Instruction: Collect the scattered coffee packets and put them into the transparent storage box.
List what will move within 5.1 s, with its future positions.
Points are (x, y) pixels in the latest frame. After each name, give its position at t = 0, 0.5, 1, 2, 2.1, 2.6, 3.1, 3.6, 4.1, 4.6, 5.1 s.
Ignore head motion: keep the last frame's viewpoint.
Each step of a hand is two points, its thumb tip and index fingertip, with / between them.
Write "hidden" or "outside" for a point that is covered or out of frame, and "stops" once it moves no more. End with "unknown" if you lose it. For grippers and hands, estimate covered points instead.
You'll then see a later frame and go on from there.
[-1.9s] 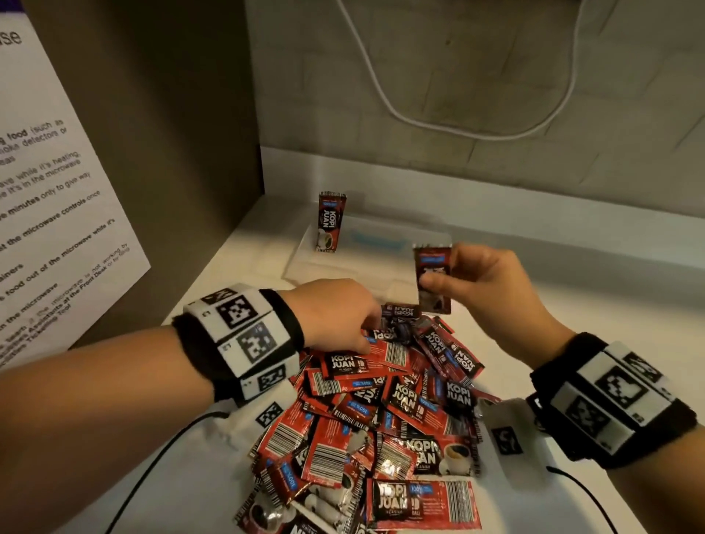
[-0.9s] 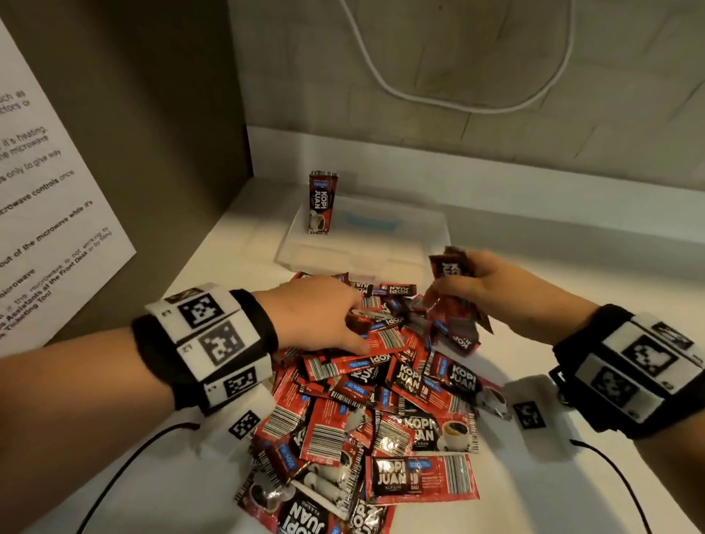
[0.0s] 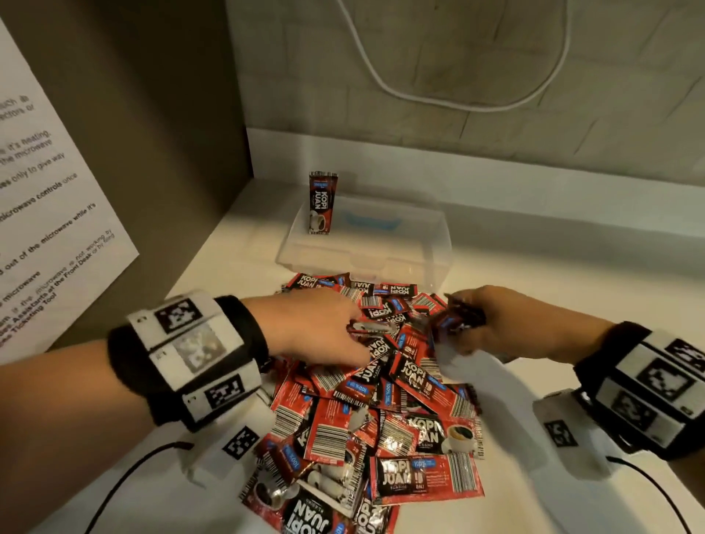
bunch of red coffee packets: (459, 319) (434, 354) (457, 337) (464, 266) (479, 208) (443, 164) (446, 202) (439, 213) (444, 216) (448, 216) (437, 218)
bunch of red coffee packets: (371, 328) (367, 290) (387, 327) (361, 198) (380, 197) hidden hidden hidden hidden hidden hidden
left hand: (367, 356)/(352, 346) (350, 310)/(359, 301) (379, 361)/(358, 340) (361, 218)/(370, 201) (382, 214)/(394, 190) (434, 195)/(437, 179) (448, 173)/(444, 200) (430, 165)/(446, 205) (438, 169)/(438, 209) (449, 160)/(443, 212) (439, 158)/(429, 192)
right hand: (448, 344)/(442, 334) (433, 415)/(426, 374) (446, 359)/(422, 339) (432, 282)/(420, 264) (432, 212)/(433, 195) (410, 158)/(408, 160) (430, 193)/(428, 193) (421, 238)/(421, 206) (413, 236)/(424, 206) (412, 240)/(427, 207) (431, 221)/(453, 178)

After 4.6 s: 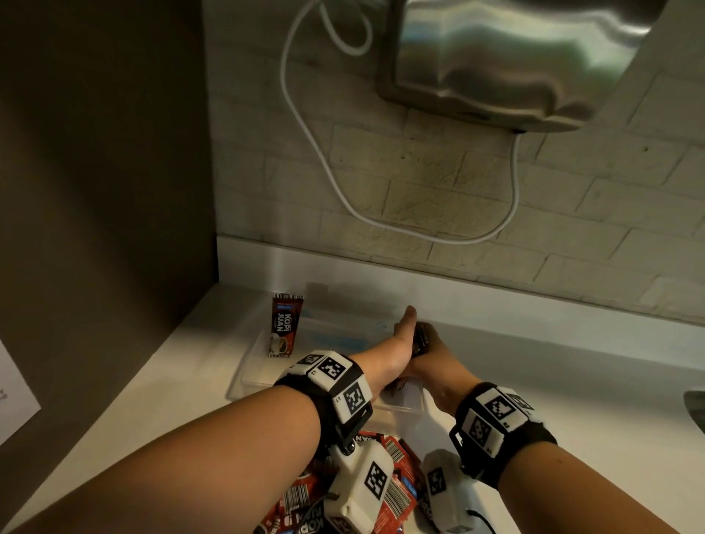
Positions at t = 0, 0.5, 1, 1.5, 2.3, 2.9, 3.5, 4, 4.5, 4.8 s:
bunch of red coffee packets: (416, 347) (404, 355) (401, 364) stops
bunch of red coffee packets: hidden hidden hidden (395, 490) outside (402, 494) (445, 459) outside (435, 442) (414, 467)
bunch of red coffee packets: hidden hidden hidden hidden (297, 488) (250, 488) outside outside (282, 484) (240, 434)
left hand: (415, 296)/(411, 338) (405, 298)/(396, 321) (296, 521)/(287, 495) outside (292, 508)/(278, 513) (258, 533)/(232, 494) outside outside (275, 484)/(266, 503) (279, 512)/(234, 467)
right hand: (379, 371)/(395, 331) (398, 359)/(421, 308) (368, 532)/(343, 502) (381, 514)/(372, 481) outside outside/(399, 505) (423, 466)/(416, 457) outside (419, 480)/(424, 461) (402, 512)/(415, 487)

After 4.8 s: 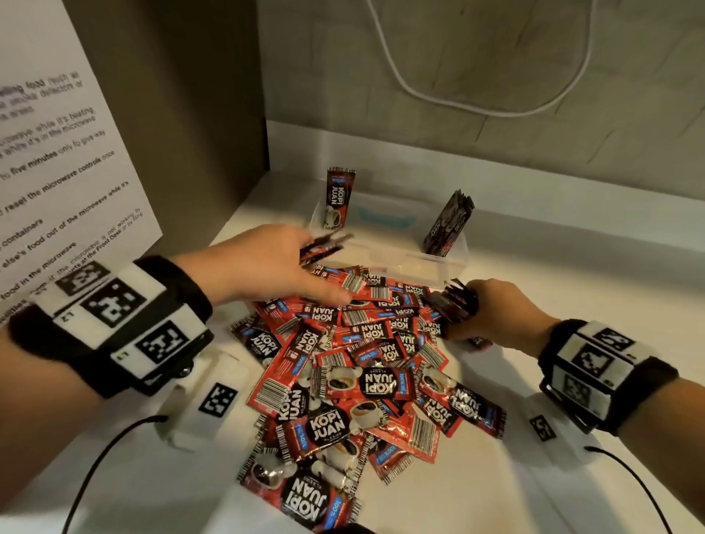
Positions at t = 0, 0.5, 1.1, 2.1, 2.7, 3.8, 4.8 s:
bunch of red coffee packets: (457, 303) (484, 320) (456, 365) (498, 183) (456, 219) (459, 224) (457, 225)
bunch of red coffee packets: (323, 247) (313, 319) (380, 180) (448, 223) hidden hidden hidden
left hand: (358, 296)/(317, 275) (304, 361)/(293, 334) (404, 178)/(396, 182) (451, 233)/(445, 229) (434, 242)/(432, 220) (459, 229)/(439, 213) (449, 231)/(433, 200)
right hand: (445, 335)/(457, 316) (468, 355)/(467, 340) (455, 389)/(450, 373) (468, 184)/(463, 176) (424, 226)/(490, 181) (457, 245)/(474, 186) (463, 216)/(480, 189)

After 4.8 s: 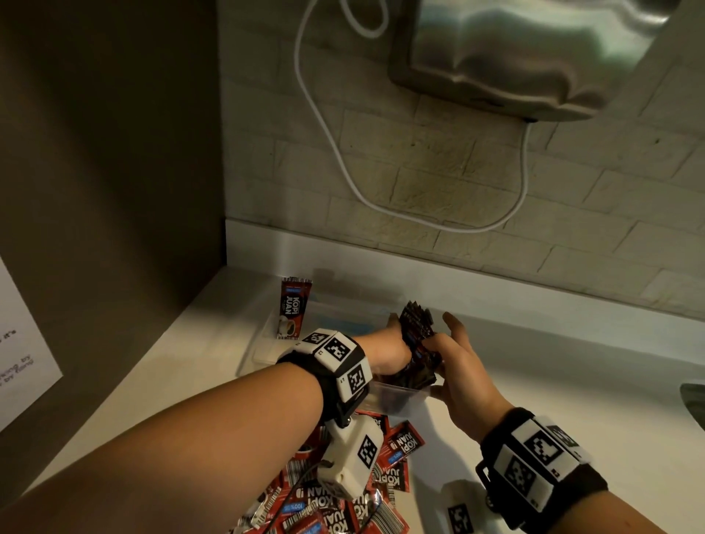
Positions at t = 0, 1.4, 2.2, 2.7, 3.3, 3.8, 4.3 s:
bunch of red coffee packets: hidden hidden hidden (326, 470) outside (364, 476) outside
bunch of red coffee packets: hidden hidden hidden hidden outside (288, 518) outside
left hand: (408, 347)/(393, 309) (357, 350)/(375, 318) (217, 505)/(260, 447) outside outside outside outside
right hand: (420, 339)/(438, 307) (425, 359)/(420, 357) (349, 531)/(315, 464) (327, 484)/(322, 464) outside (365, 491)/(339, 474) outside

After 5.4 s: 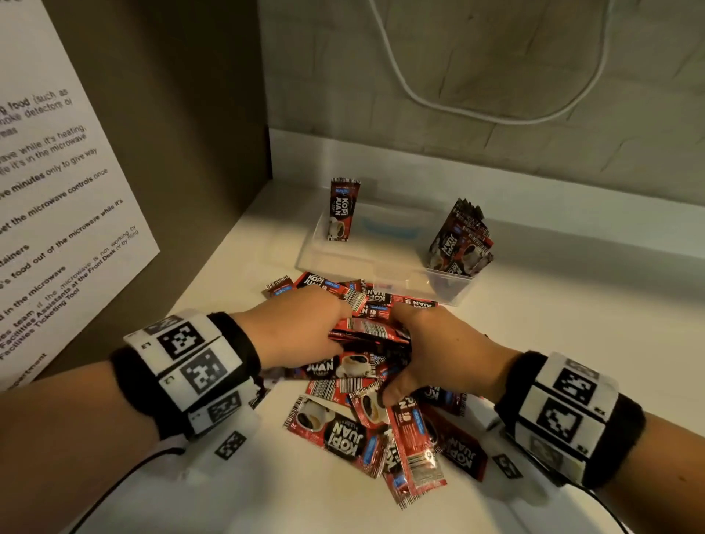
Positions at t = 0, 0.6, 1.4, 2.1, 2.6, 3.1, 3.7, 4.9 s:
bunch of red coffee packets: (391, 336) (414, 311) (460, 301) (459, 339) (502, 319) (450, 244) (400, 223) (461, 229)
bunch of red coffee packets: (352, 333) (336, 318) (343, 324) (414, 379) (429, 386) (399, 229) hidden hidden
left hand: (350, 345)/(341, 337) (357, 338)/(336, 341) (342, 335)/(339, 331) (405, 399)/(416, 377) (419, 382)/(424, 377) (431, 241)/(423, 221) (442, 246)/(431, 202) (455, 273)/(444, 222)
right hand: (378, 405)/(376, 332) (400, 355)/(396, 340) (440, 311)/(430, 306) (465, 369)/(451, 335) (503, 336)/(506, 338) (429, 256)/(413, 237) (393, 287)/(385, 202) (490, 202)/(478, 213)

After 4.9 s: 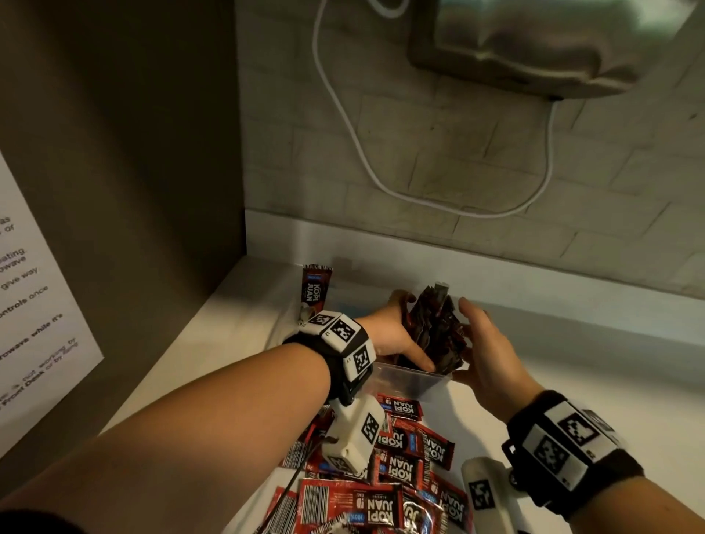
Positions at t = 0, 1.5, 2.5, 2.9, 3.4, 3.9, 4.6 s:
bunch of red coffee packets: hidden hidden hidden outside outside (269, 500) (200, 435)
bunch of red coffee packets: hidden hidden hidden outside (320, 533) (361, 528) (366, 517)
left hand: (428, 368)/(416, 309) (429, 305)/(419, 300) (419, 270)/(414, 285) (308, 449)/(312, 401) outside/(238, 485) (243, 481)/(244, 489) (208, 474)/(194, 429)
right hand: (458, 299)/(448, 305) (453, 303)/(436, 306) (489, 289)/(478, 290) outside/(333, 521) outside outside/(383, 464) (375, 522)/(366, 477)

